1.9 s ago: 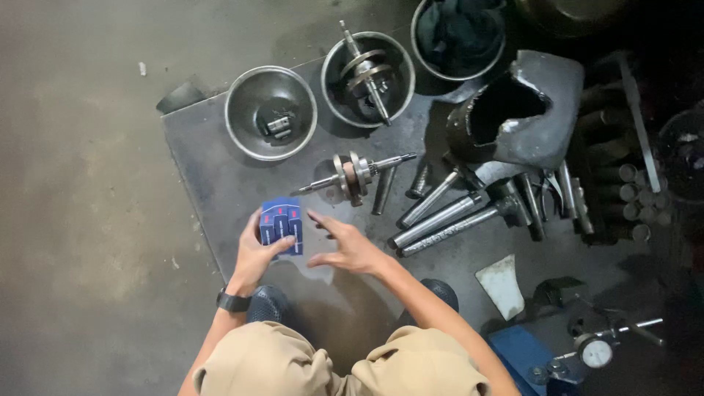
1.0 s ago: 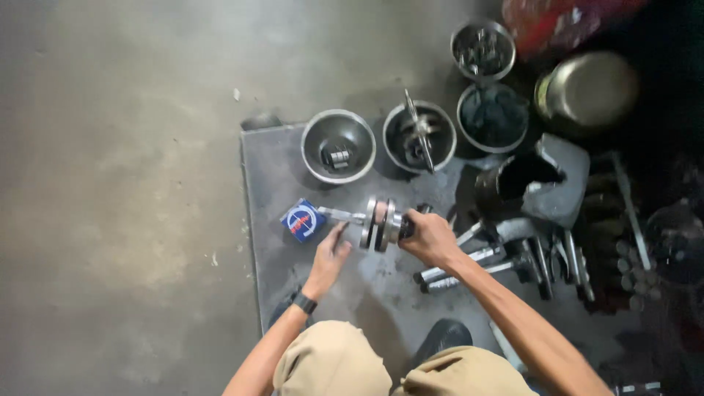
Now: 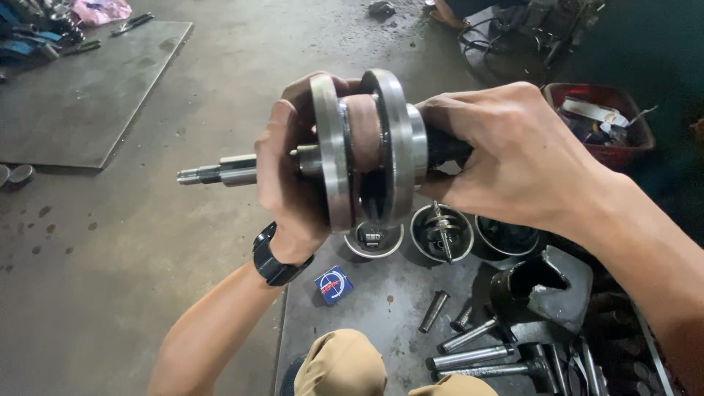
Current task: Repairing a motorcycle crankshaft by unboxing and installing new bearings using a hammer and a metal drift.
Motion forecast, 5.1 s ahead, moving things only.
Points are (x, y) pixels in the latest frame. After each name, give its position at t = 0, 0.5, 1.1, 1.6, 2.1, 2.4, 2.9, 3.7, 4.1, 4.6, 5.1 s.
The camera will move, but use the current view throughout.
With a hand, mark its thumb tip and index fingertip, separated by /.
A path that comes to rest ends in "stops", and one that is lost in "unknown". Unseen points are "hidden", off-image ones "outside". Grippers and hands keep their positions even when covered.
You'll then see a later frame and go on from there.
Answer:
steel crankshaft with copper-coloured connecting rod: (363, 148) (371, 157) (399, 253) (399, 247) (399, 226) (400, 213) stops
large blue bearing box with white ring logo: (333, 285) (333, 285) (333, 285) (333, 285) (326, 269) (328, 263) (373, 243) (398, 249) (422, 229) (433, 247) (405, 220)
small blue Nachi bearing box: hidden hidden hidden hidden hidden hidden (361, 241) (373, 268) (387, 283) (341, 261) (331, 249)
small blue Nachi bearing box: hidden hidden hidden hidden hidden hidden (348, 250) (361, 270) (373, 321) (356, 308) (356, 308)
left hand: (266, 112)/(345, 95) (274, 112)/(348, 100) (382, 266)/(400, 280) (388, 283)/(390, 292) (326, 292)/(314, 255) (333, 288)/(320, 245) (357, 250)/(366, 248) (353, 264)/(378, 265) (375, 307)/(397, 266) (347, 279)/(343, 249) (405, 237)/(404, 233)
right hand: (411, 196)/(410, 129) (434, 190)/(434, 144) (415, 276)/(418, 267) (415, 287)/(415, 277) (417, 280)/(420, 255) (373, 281)/(374, 271) (359, 269)/(380, 217) (398, 266)/(401, 240) (424, 239)/(426, 228) (447, 239)/(439, 240) (412, 230)/(415, 220)

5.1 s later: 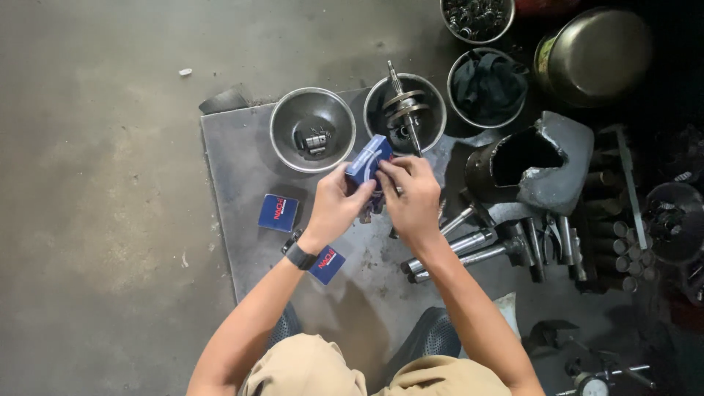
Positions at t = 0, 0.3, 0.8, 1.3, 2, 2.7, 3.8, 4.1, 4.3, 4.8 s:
large blue bearing box with white ring logo: (368, 163) (367, 203) (350, 184) (349, 198) (358, 190) (349, 188) (349, 190) (359, 189) (363, 191) (354, 194)
left hand: (370, 181)/(368, 172) (358, 211)/(359, 196) (326, 177)/(335, 174) (330, 200)/(335, 193) (367, 234)/(350, 167) (373, 213)/(337, 161) (364, 215)/(338, 163) (362, 219)/(347, 165) (358, 213)/(352, 164) (347, 224)/(352, 165)
right hand: (380, 174)/(382, 160) (444, 147)/(443, 157) (376, 218)/(376, 210) unknown

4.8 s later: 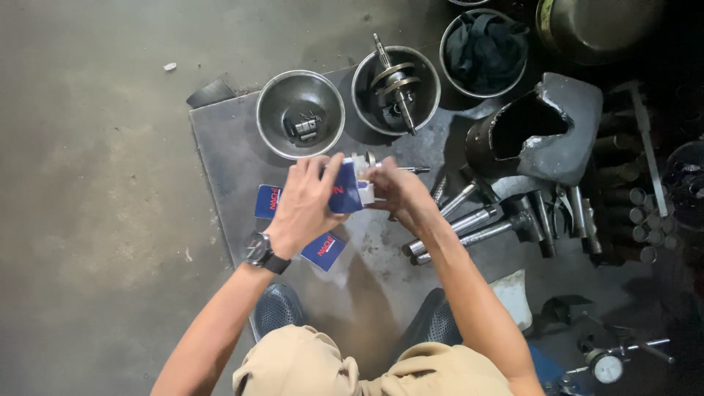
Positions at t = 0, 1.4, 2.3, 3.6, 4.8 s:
large blue bearing box with white ring logo: (348, 185) (299, 212) (299, 212) (312, 219) (360, 181)
steel ball bearing: hidden (368, 194) (353, 185) (400, 200) (391, 215)
translucent plastic bearing wrapper: (368, 189) (366, 190) (348, 201) (390, 166) hidden
left hand: (345, 215)/(346, 154) (370, 199)/(376, 188) (331, 142)/(342, 157) (323, 238)/(317, 189) (363, 211)/(371, 157)
right hand: (377, 169)/(362, 184) (380, 170)/(381, 161) (361, 192)/(359, 177) (392, 178)/(388, 173) (361, 227)/(372, 196)

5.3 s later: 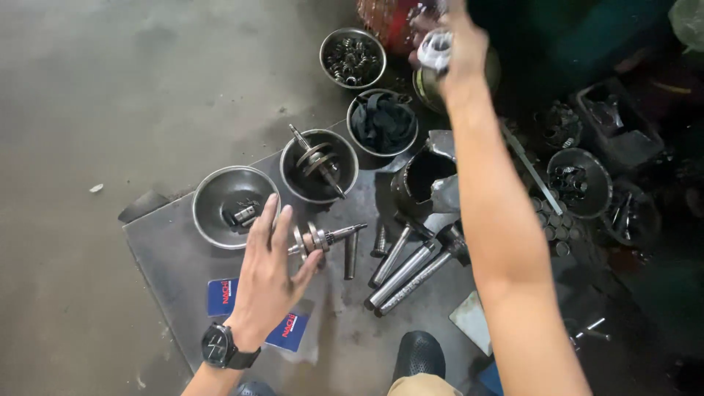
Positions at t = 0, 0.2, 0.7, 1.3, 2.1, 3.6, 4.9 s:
steel crankshaft with copper-coloured connecting rod: (310, 241) (310, 241) (310, 241) (285, 238) (232, 327) (308, 354) (315, 352)
steel ball bearing: (437, 49) (369, 120) (250, 228) (233, 251) (218, 253) (318, 251) (321, 255)
left hand: (319, 253)/(286, 206) (319, 239)/(294, 201) (258, 225)/(264, 212) (202, 255)/(234, 230) (190, 279)/(208, 229) (320, 278)/(281, 231) (327, 282)/(296, 234)
right hand: (446, 10)/(427, 27) (371, 81)/(368, 77) (334, 218)/(329, 229) (318, 270)/(313, 250) (370, 197)/(359, 199) (363, 215)/(353, 220) (357, 219)/(348, 223)

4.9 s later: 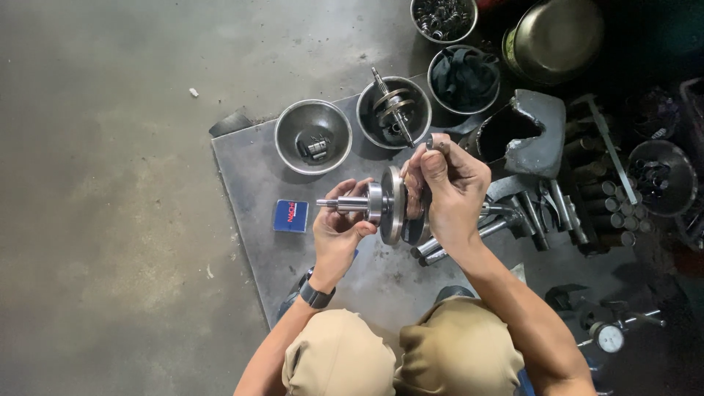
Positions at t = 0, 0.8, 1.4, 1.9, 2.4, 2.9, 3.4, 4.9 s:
steel crankshaft with copper-coloured connecting rod: (405, 206) (399, 190) (383, 165) (393, 247) (383, 259) (385, 251) (402, 221) hidden
steel ball bearing: (374, 202) (371, 181) (373, 109) (393, 202) (382, 214) (381, 207) (396, 178) hidden
left hand: (376, 226)/(353, 180) (338, 191)/(381, 169) (298, 147)/(344, 113) (375, 271)/(345, 179) (364, 283)/(355, 199) (363, 273)/(355, 194) (398, 241)/(346, 160) unknown
right hand: (427, 153)/(413, 163) (501, 129)/(459, 141) (528, 110)/(494, 73) (515, 205)/(428, 166) (479, 242)/(412, 179) (467, 226)/(409, 174) (505, 170)/(424, 157) unknown

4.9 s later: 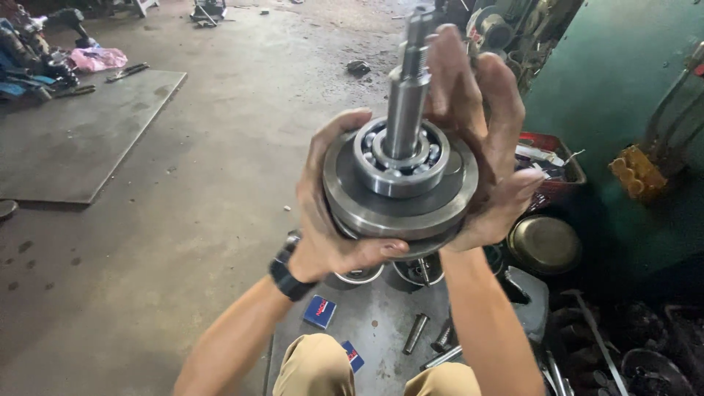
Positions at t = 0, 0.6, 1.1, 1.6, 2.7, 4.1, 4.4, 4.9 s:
steel crankshaft with copper-coloured connecting rod: (400, 189) (454, 193) (447, 187) (422, 168) (373, 264) (367, 262) (366, 254) (366, 254)
small blue Nachi bearing box: (320, 311) (320, 311) (320, 311) (320, 311) (320, 311) (320, 311) (320, 311) (369, 311)
small blue Nachi bearing box: (351, 356) (351, 356) (351, 356) (351, 356) (351, 356) (351, 356) (351, 356) (387, 328)
steel ball bearing: (401, 156) (401, 196) (403, 191) (394, 144) (373, 255) (365, 254) (365, 245) (365, 245)
left hand: (407, 248)/(359, 123) (523, 264)/(475, 207) (486, 253)/(455, 221) (399, 220)/(389, 201) (342, 313)/(348, 309) (333, 314)/(336, 314) (340, 348)/(341, 308) (363, 344)/(360, 301)
right hand: (548, 172)/(475, 65) (484, 103)/(419, 148) (422, 97)/(414, 141) unknown

